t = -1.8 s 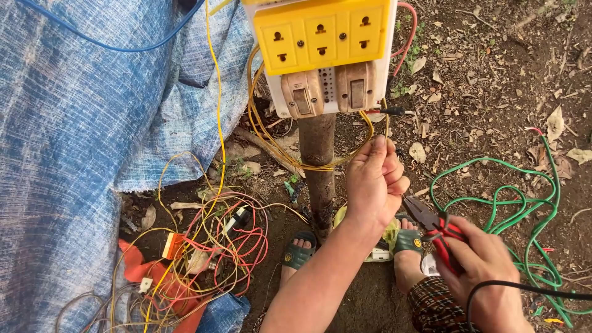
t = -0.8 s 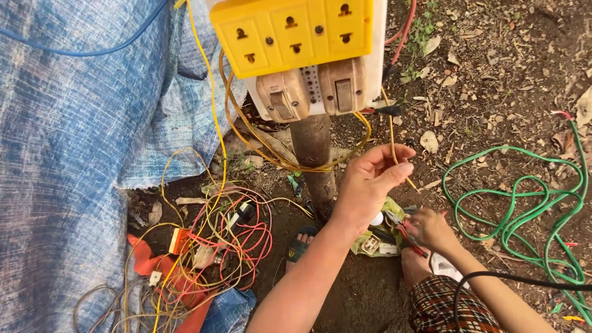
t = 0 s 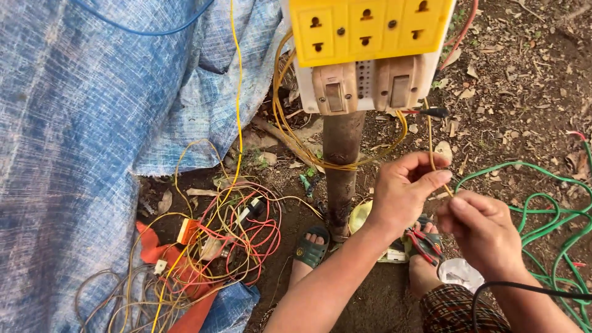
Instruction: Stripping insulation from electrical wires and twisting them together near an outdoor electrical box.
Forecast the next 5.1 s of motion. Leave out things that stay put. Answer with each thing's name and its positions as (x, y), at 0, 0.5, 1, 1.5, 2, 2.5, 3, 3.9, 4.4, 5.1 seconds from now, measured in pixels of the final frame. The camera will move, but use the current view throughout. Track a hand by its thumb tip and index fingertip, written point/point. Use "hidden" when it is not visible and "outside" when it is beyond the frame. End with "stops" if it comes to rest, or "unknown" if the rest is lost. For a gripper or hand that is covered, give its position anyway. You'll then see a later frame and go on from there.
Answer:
short yellow wire: (431, 148) (429, 148) (436, 154) (416, 152) (416, 152) (416, 152) (416, 152) (416, 152) (406, 138) (394, 143)
long yellow wire pair: (301, 150) (301, 150) (301, 150) (303, 154) (302, 181) (310, 197) (301, 196) (304, 158) (305, 163) (301, 173)
left hand: (445, 180)/(447, 164) (449, 186)/(445, 175) (441, 207)/(441, 196) (316, 165)/(318, 156) (319, 197)/(318, 189) (332, 224)/(301, 194) (353, 229)/(363, 220) (337, 191)/(341, 184) (349, 196)/(353, 192) (362, 196)/(367, 191)
right hand: (457, 202)/(443, 211) (450, 202)/(457, 188) (465, 203)/(460, 208) (407, 232)/(407, 203) (378, 222)/(372, 212) (382, 235)/(380, 233) (390, 240)/(377, 234) (405, 171)/(408, 146) (381, 190)/(392, 146) (419, 173)/(414, 154)

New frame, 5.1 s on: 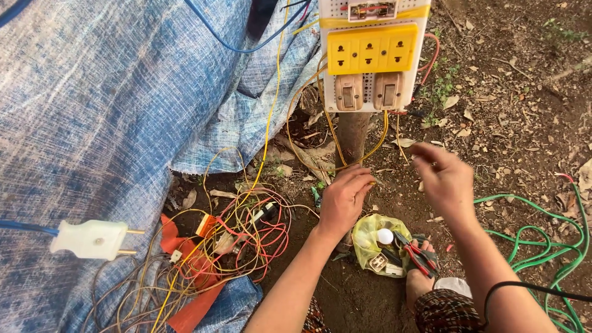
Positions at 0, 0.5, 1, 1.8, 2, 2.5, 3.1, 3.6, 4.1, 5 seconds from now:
short yellow wire: (399, 139) (405, 140) (401, 144) (407, 136) (407, 134) (405, 135) (403, 137) (402, 137) (401, 142) (413, 143)
long yellow wire pair: (324, 157) (325, 153) (331, 149) (326, 153) (328, 152) (327, 153) (327, 153) (327, 152) (327, 154) (355, 159)
left hand: (371, 184)/(375, 180) (372, 170)/(376, 167) (388, 158)/(391, 151) (385, 162)/(390, 156) (383, 161)/(391, 157) (388, 164)/(393, 159) (387, 167)/(392, 161) (386, 168)/(392, 163) (389, 169)/(398, 164) (334, 179)/(336, 165)
right hand: (417, 162)/(414, 148) (404, 166)/(410, 135) (399, 175)/(397, 167) (396, 163)/(395, 164) (395, 163)/(395, 164) (396, 165)/(396, 163) (397, 165)/(400, 164) (398, 166)/(396, 166) (401, 172)/(403, 171) (431, 163)/(432, 163)

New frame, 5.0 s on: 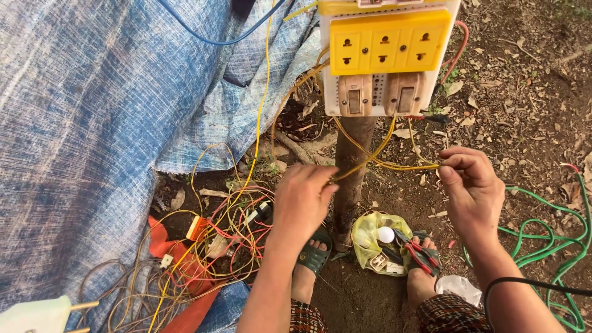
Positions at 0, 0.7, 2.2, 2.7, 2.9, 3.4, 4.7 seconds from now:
long yellow wire pair: (356, 162) (363, 162) (321, 161) (297, 150) (288, 161) (326, 189) (320, 169)
left hand: (334, 185)/(336, 171) (375, 195)/(380, 181) (326, 144)/(326, 140) (287, 160)/(293, 153) (287, 176)/(293, 165) (352, 238)/(348, 222) (365, 223)/(372, 219)
right hand: (442, 166)/(443, 166) (429, 179)/(425, 175) (400, 205)/(397, 195) (401, 238)/(396, 220) (391, 260)/(384, 241) (391, 278)/(383, 258) (425, 241)/(422, 233)

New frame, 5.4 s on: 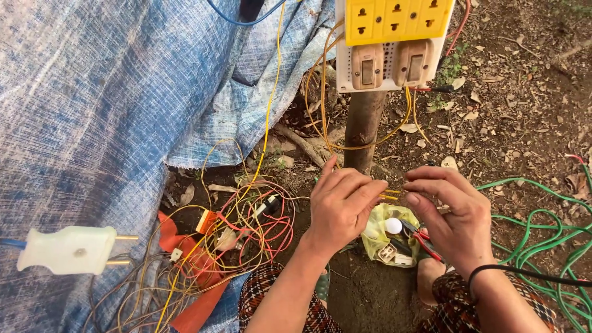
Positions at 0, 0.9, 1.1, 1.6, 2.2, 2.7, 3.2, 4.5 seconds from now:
left hand: (379, 191)/(384, 185) (377, 186)/(385, 179) (381, 187)/(385, 180) (393, 194)/(396, 186) (396, 188)/(397, 186) (390, 195)/(387, 198) (387, 195)/(387, 195) (383, 193)/(386, 193)
right hand: (408, 198)/(407, 189) (410, 199)/(416, 184) (413, 194)/(415, 180) (413, 193)/(414, 188) (414, 194)/(419, 181) (406, 189)/(407, 192) (401, 194)/(405, 192) (396, 189)/(399, 184)

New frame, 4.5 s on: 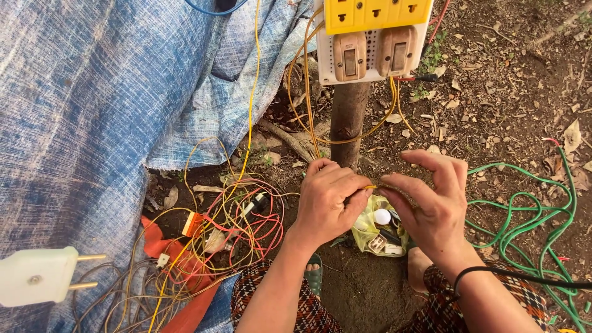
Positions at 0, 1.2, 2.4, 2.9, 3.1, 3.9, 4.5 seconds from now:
long yellow wire pair: (313, 136) (312, 135) (306, 135) (304, 134) (301, 136) (296, 131) (305, 136)
left hand: (368, 189)/(371, 189) (365, 186)/(369, 188) (363, 183)/(364, 181) (358, 177)/(360, 178) (356, 177)/(357, 175) (350, 172)/(350, 168) (341, 183)/(344, 178)
right hand: (382, 184)/(384, 178) (389, 185)/(395, 178) (448, 156)/(436, 142) (426, 139)/(425, 114) (418, 140)/(422, 128) (417, 145)/(417, 138) (437, 159)/(438, 149)

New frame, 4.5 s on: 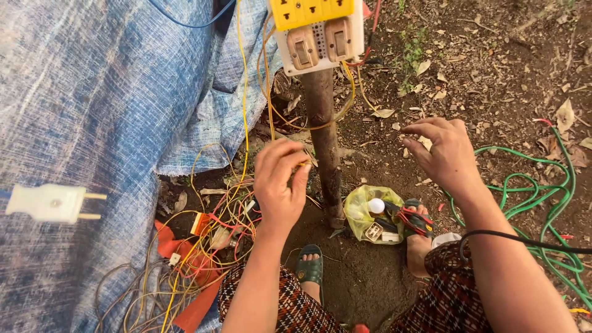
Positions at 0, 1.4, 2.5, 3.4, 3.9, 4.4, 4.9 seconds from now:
short yellow wire: (363, 93) (363, 93) (365, 88) (357, 82) stops
long yellow wire pair: (272, 122) (282, 116) (269, 109) (277, 102) stops
left hand: (307, 160)/(310, 156) (322, 146)/(322, 143) (325, 123)/(325, 118) (340, 115)/(345, 109) (340, 115)/(346, 107) (343, 117)/(348, 109) (345, 118)/(349, 112)
right hand: (404, 138)/(406, 130) (393, 144)/(389, 136) (393, 106)/(391, 107) (353, 117)/(357, 111) (352, 119)/(356, 117) stops

